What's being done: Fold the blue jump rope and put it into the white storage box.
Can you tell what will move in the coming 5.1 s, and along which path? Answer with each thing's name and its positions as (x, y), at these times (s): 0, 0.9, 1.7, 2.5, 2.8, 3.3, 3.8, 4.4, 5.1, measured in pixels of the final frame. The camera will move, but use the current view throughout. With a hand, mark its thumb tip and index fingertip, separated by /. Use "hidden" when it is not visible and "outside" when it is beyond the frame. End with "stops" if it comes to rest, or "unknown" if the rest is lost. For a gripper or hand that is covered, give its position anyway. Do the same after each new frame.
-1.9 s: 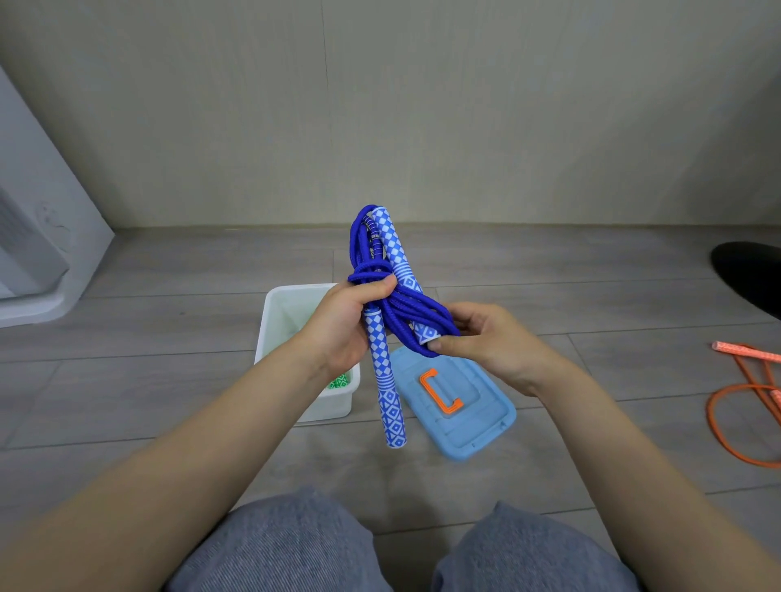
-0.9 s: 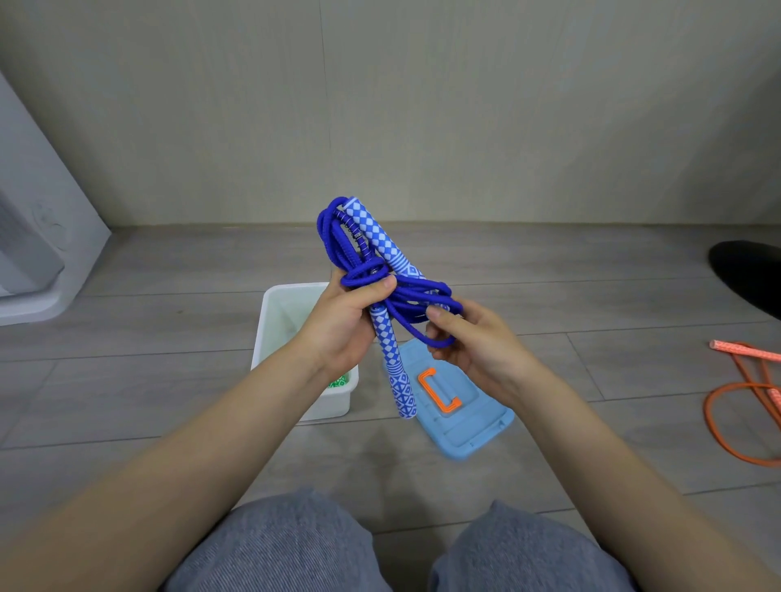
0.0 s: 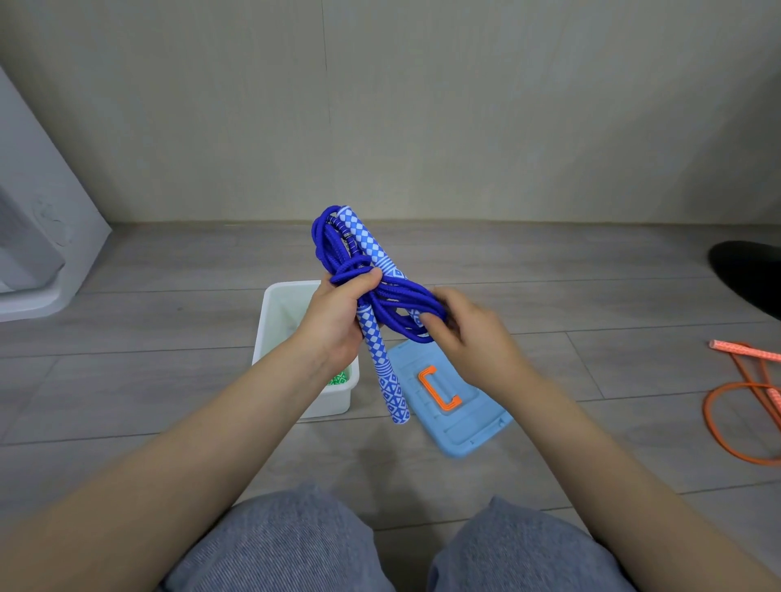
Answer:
blue jump rope with checkered handles: (373, 282) (393, 299) (358, 313) (345, 324) (328, 358) (316, 304) (305, 321) (301, 311) (308, 323)
left hand: (380, 274)/(375, 262) (406, 293)/(407, 284) (329, 256)/(333, 264) (298, 261)/(312, 276) (254, 311)/(268, 321) (232, 266)/(255, 274) (233, 291)/(245, 295) (279, 342)/(278, 319) (307, 357)/(321, 345)
right hand: (423, 313)/(419, 299) (433, 330)/(432, 329) (421, 345)/(428, 352) (419, 354)/(451, 376) (450, 386)/(483, 407) (367, 392)/(367, 372) (347, 378)/(353, 381) (326, 350)/(326, 346) (340, 351)/(338, 348)

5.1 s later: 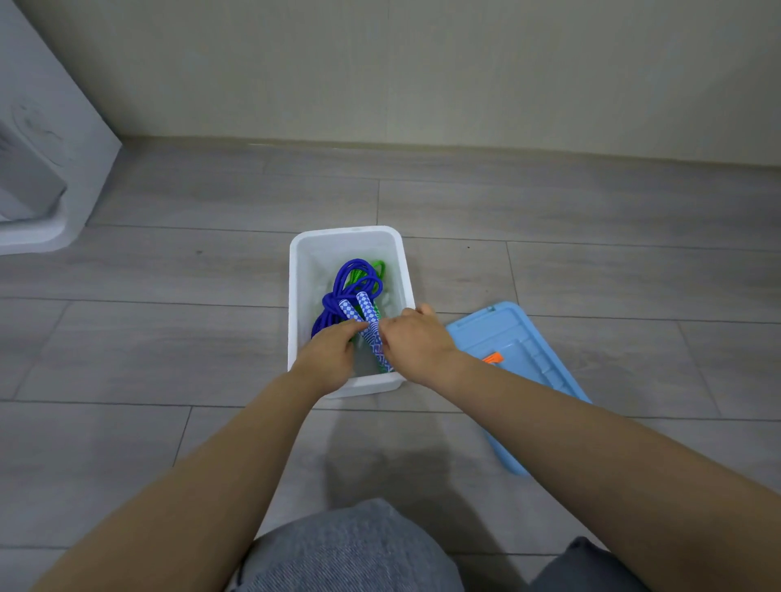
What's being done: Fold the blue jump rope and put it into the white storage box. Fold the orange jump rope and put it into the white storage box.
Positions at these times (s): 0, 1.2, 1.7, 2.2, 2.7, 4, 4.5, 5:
orange jump rope: outside outside outside outside outside (694, 465) (593, 421) (608, 413)
left hand: (346, 341)/(364, 324) (495, 314)/(506, 283) (747, 433)/(733, 406) (713, 467)/(712, 448) (570, 425)/(577, 405) (771, 403)/(726, 355) (618, 371)/(654, 364) (661, 345)/(647, 382)
right hand: (389, 341)/(387, 334) (600, 346)/(591, 325) outside outside (657, 488)/(630, 474) outside (698, 339)/(685, 297) (645, 391)/(628, 370)

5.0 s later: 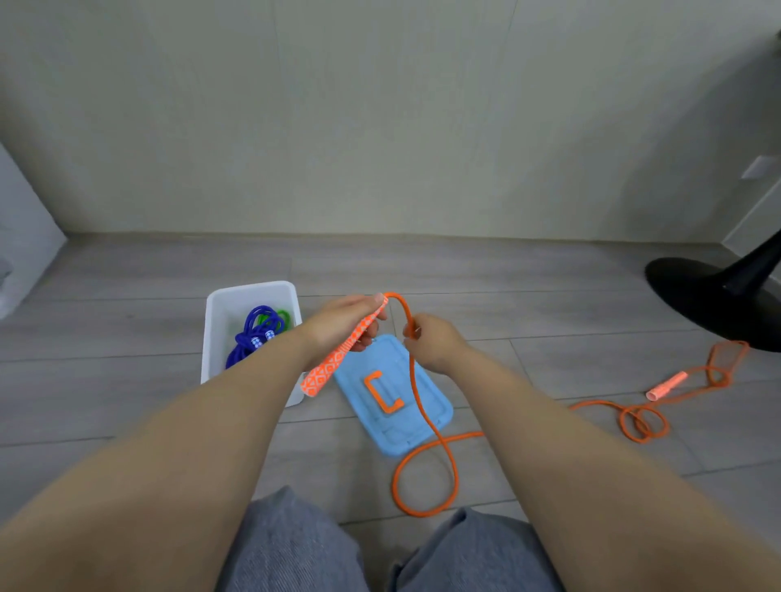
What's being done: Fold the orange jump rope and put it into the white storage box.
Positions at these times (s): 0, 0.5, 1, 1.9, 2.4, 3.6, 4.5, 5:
orange jump rope: (409, 366) (390, 352) (389, 350) (330, 304) (348, 324) (326, 304) (357, 313) (332, 301)
left hand: (383, 295)/(385, 317) (368, 318)/(381, 317) (395, 332)/(396, 343) (282, 270)/(302, 262) (349, 291)/(362, 299) (315, 270)/(328, 294) (374, 286)/(370, 303) (329, 276)/(335, 286)
right hand: (412, 340)/(408, 333) (416, 290)/(413, 287) (424, 280)/(420, 281) (443, 400)/(454, 423) (407, 322)/(417, 336) (417, 335)/(416, 350) (384, 332)/(383, 331) (382, 342)/(385, 339)

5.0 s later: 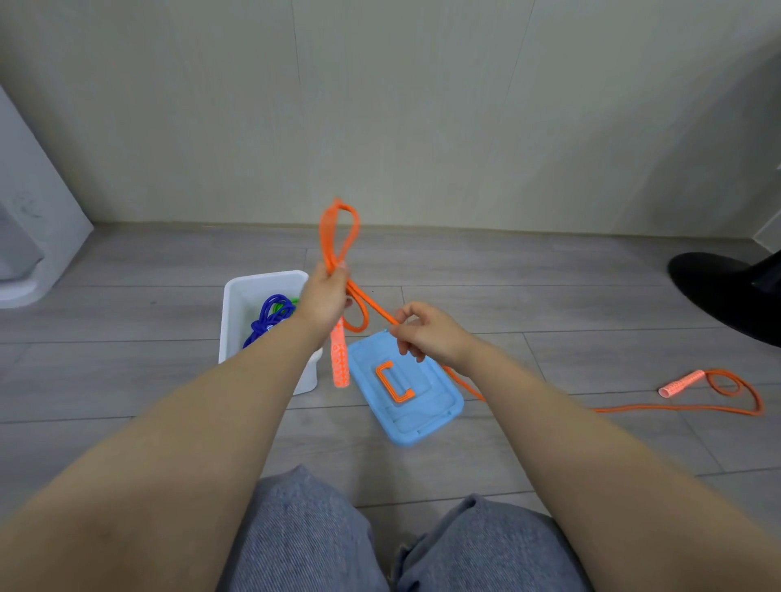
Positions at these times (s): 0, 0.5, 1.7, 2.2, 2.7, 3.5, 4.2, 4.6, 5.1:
orange jump rope: (345, 290) (346, 302) (323, 289) (371, 321) (363, 306) (377, 324) (342, 309) (369, 322) (380, 332)
left hand: (343, 265)/(348, 275) (347, 277)/(353, 282) (313, 260)/(318, 272) (380, 291)/(383, 305) (366, 275)/(374, 288) (390, 305)/(393, 313) (347, 290)/(345, 292) (382, 316)/(386, 312) (395, 326)/(402, 326)
right hand: (394, 331)/(396, 328) (438, 319)/(444, 338) (442, 323)/(434, 339) (406, 315)/(406, 323) (395, 331)/(395, 340) (404, 320)/(393, 337) (422, 350)/(415, 342) (409, 305)/(415, 298) (413, 284)/(408, 286)

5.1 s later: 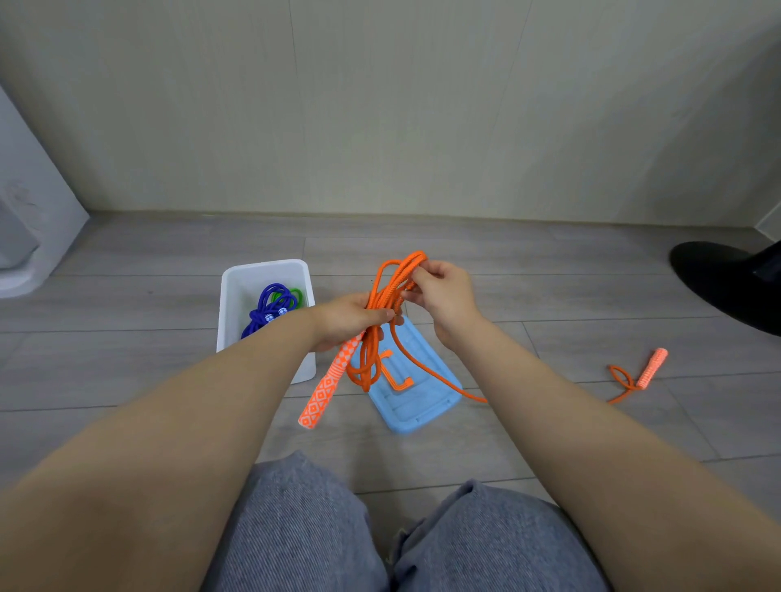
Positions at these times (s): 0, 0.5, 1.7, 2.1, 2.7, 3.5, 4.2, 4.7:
orange jump rope: (378, 320) (377, 313) (357, 300) (369, 309) (333, 283) (369, 298) (312, 275) (364, 309)
left hand: (393, 314)/(400, 314) (390, 299)/(392, 304) (366, 288)/(373, 279) (383, 299)/(391, 299) (342, 265)/(351, 255) (395, 294)/(390, 298) (314, 252)/(317, 263) (382, 292)/(386, 300)
right hand: (412, 271)/(406, 274) (426, 256)/(420, 258) (429, 309)/(427, 323) (400, 308)/(391, 321) (420, 325)/(419, 334) (383, 302)/(380, 318) (435, 313)/(456, 339) (391, 302)/(388, 310)

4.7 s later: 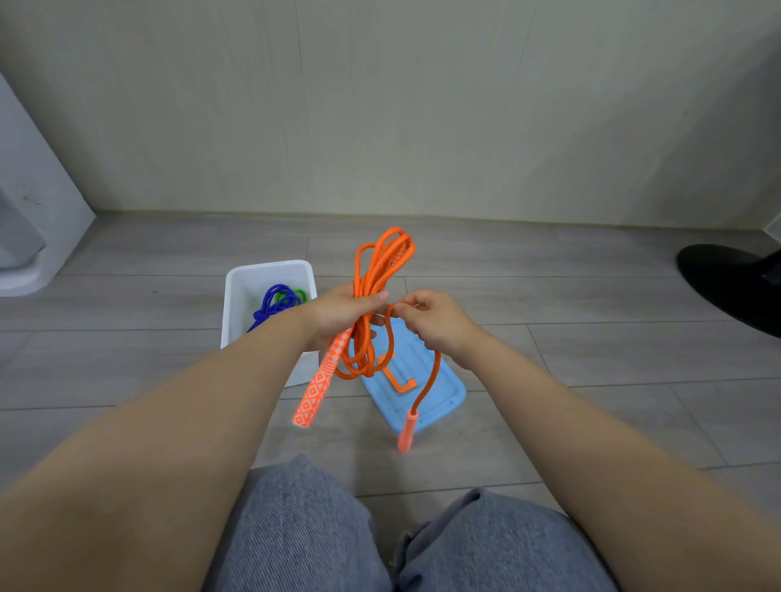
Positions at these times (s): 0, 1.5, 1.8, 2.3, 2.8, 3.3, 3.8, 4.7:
orange jump rope: (369, 311) (367, 317) (369, 328) (351, 310) (405, 423) (376, 303) (368, 323) (400, 385)
left hand: (387, 294)/(390, 302) (390, 301)/(386, 314) (395, 315)/(388, 327) (376, 294)/(365, 299) (416, 449)/(398, 446) (338, 308)/(342, 306) (349, 319)/(361, 311) (371, 380)/(370, 377)
right hand: (396, 304)/(393, 312) (410, 310)/(406, 324) (408, 330)/(406, 336) (418, 327)/(419, 349) (409, 353)/(417, 360) (365, 313)/(353, 323) (362, 299)/(350, 303) (392, 347)/(424, 350)

